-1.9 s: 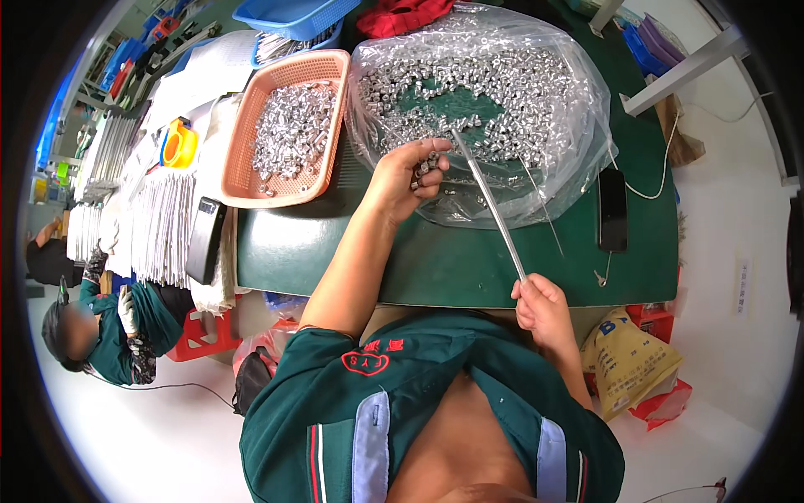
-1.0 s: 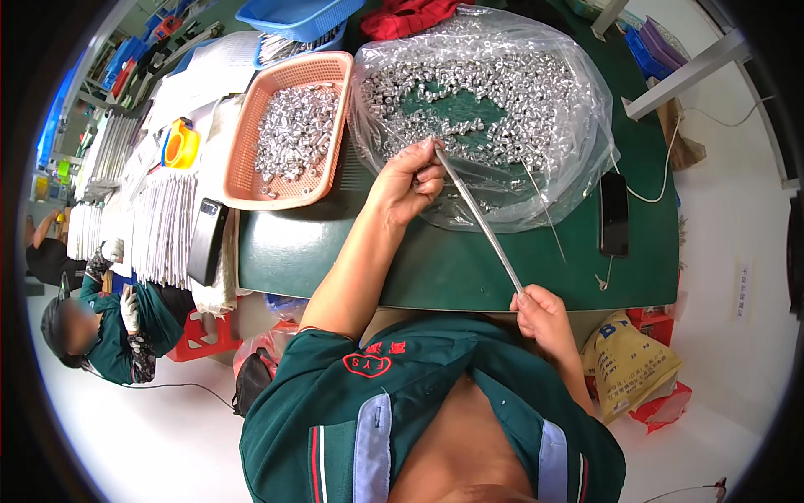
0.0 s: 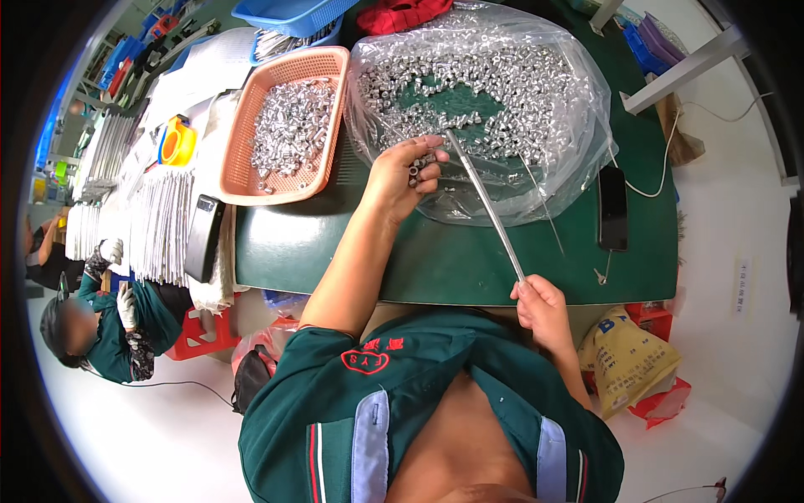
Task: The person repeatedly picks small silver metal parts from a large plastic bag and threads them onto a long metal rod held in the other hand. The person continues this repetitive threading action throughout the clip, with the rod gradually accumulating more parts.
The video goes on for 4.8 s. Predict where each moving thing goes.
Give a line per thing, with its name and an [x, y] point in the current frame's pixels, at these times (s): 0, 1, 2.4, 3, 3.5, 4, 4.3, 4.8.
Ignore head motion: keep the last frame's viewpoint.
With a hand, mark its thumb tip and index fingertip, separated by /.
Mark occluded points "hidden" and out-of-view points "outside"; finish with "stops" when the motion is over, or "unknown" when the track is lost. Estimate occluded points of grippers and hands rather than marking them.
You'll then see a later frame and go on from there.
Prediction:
long metal rod: [489, 205] [480, 215] [482, 219] [483, 206] [485, 217] [481, 224] [482, 221] [456, 154]
left hand: [421, 137]/[440, 140] [425, 133]/[466, 160] [423, 142]/[438, 142] [416, 129]/[458, 152] [411, 132]/[428, 139] [431, 140]/[433, 154] [435, 138]/[452, 160] [420, 136]/[467, 167]
right hand: [522, 285]/[516, 299] [514, 288]/[508, 301] [523, 293]/[517, 305] [517, 282]/[511, 295] [525, 295]/[519, 306] [522, 296]/[517, 308] [517, 292]/[513, 304] [502, 238]/[494, 254]

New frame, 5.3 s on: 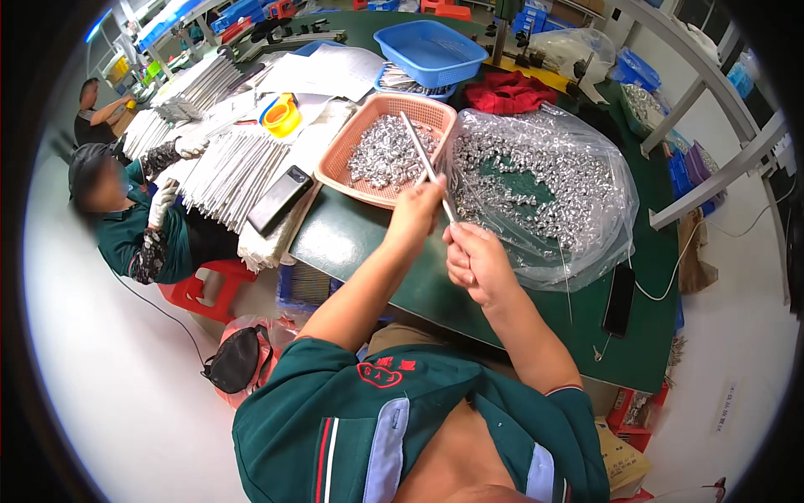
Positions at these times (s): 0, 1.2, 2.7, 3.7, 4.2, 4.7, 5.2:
long metal rod: [428, 167] [529, 280] [511, 275] [507, 269] [513, 280] [506, 279] [518, 268]
left hand: [440, 179]/[437, 206] [497, 206]/[505, 202] [492, 195]/[505, 193] [492, 198]/[512, 205] [494, 199]/[502, 187] [493, 206]/[494, 182] [500, 202]/[515, 202]
right hand: [457, 225]/[450, 240] [538, 354]/[530, 361] [526, 349]/[518, 354] [520, 338]/[512, 346] [529, 352]/[522, 360] [521, 350]/[512, 359] [527, 338]/[518, 347]

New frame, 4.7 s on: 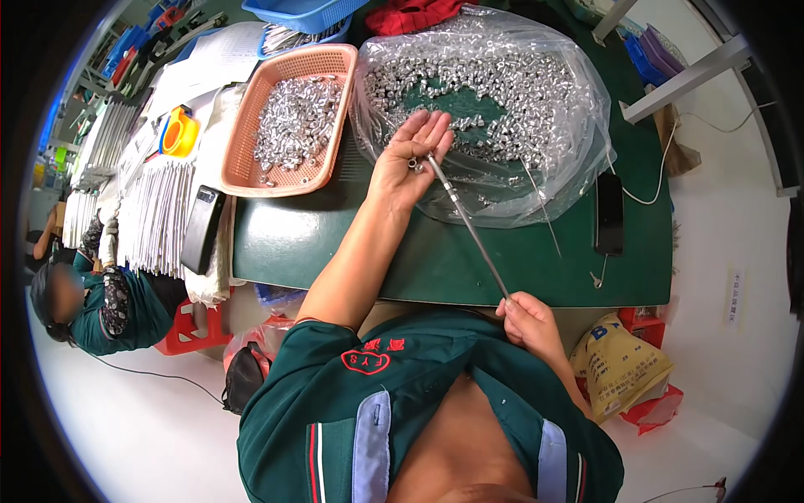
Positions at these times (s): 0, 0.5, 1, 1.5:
long metal rod: [470, 225] [481, 209] [480, 223] [475, 223]
handful of small silver metal parts: [416, 163] [432, 172] [421, 164] [422, 169]
left hand: [430, 145]/[424, 113] [437, 138]/[455, 131] [430, 133]/[446, 118] [435, 138]/[449, 124]

